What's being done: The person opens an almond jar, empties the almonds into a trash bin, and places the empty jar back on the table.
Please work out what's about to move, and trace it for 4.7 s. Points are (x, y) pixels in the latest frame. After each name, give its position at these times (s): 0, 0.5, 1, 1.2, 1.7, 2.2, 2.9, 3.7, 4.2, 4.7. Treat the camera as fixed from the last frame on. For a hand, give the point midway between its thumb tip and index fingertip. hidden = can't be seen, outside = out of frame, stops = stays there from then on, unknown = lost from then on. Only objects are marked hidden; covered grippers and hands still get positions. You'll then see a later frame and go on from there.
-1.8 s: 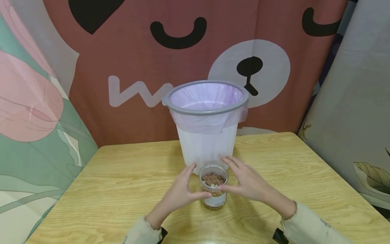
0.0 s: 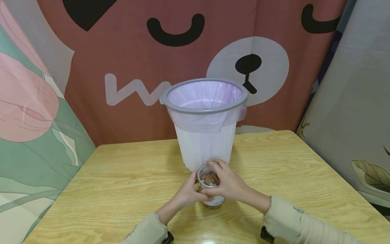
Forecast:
clear plastic jar lid: (210, 176) (211, 176) (211, 175) (212, 175) (214, 173) (218, 172) (219, 173) (219, 175) (218, 179) (219, 176)
left hand: (210, 182) (210, 182) (212, 181) (212, 181) (215, 183) (215, 180) (219, 183) (221, 187) (220, 191) (219, 188)
right hand: (206, 176) (206, 175) (206, 176) (207, 175) (210, 173) (213, 170) (215, 170) (208, 173) (207, 182) (213, 171)

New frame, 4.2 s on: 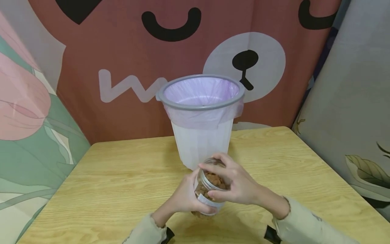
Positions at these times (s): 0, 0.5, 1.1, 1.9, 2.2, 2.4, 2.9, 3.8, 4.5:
right hand: (205, 179) (211, 168) (211, 172) (216, 177) (215, 178) (212, 171) (213, 170) (216, 177) (217, 165)

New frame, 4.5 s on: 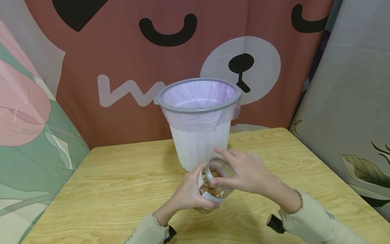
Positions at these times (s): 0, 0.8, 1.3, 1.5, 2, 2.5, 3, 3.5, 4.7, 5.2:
clear plastic jar lid: (220, 173) (220, 175) (219, 172) (219, 171) (219, 172) (220, 174) (222, 176) (222, 173) (224, 172) (230, 171)
right hand: (214, 166) (214, 173) (212, 171) (211, 166) (210, 170) (213, 176) (217, 181) (212, 172) (214, 175) (221, 173)

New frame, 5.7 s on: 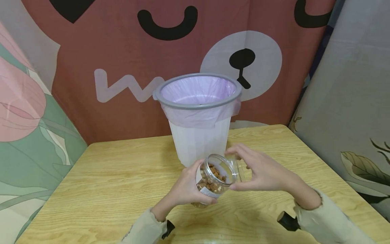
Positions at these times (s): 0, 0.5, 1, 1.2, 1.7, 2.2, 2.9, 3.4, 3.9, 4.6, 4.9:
clear plastic jar lid: (236, 169) (240, 172) (242, 177) (241, 179) (241, 186) (240, 187) (239, 191) (238, 193) (239, 196) (242, 201) (243, 201)
right hand: (228, 171) (233, 175) (237, 179) (238, 181) (241, 187) (249, 194) (252, 202) (252, 205) (252, 208) (255, 212) (256, 212)

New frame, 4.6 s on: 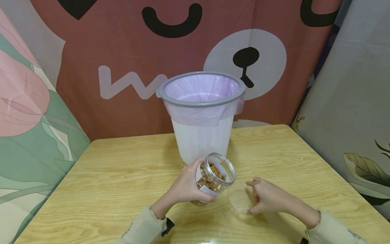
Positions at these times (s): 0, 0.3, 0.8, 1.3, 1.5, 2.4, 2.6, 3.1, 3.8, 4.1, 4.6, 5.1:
right hand: (256, 211) (257, 211) (258, 213) (259, 216) (259, 216) (255, 212) (252, 202) (252, 182) (254, 159) (254, 150) (255, 137) (251, 123)

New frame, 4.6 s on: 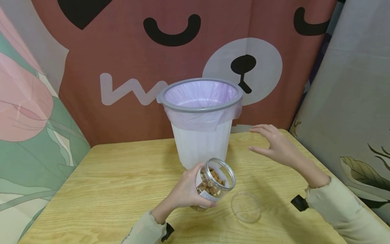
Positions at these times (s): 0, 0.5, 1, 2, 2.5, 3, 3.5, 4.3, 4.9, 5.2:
clear almond jar with white label: (212, 184) (212, 184) (213, 184) (212, 184) (212, 185) (210, 182) (208, 178) (207, 172) (204, 165) (200, 162)
left hand: (216, 184) (216, 185) (217, 185) (216, 185) (215, 185) (213, 183) (212, 179) (210, 174) (206, 169) (203, 164)
right hand: (252, 140) (248, 126) (241, 115) (235, 105) stops

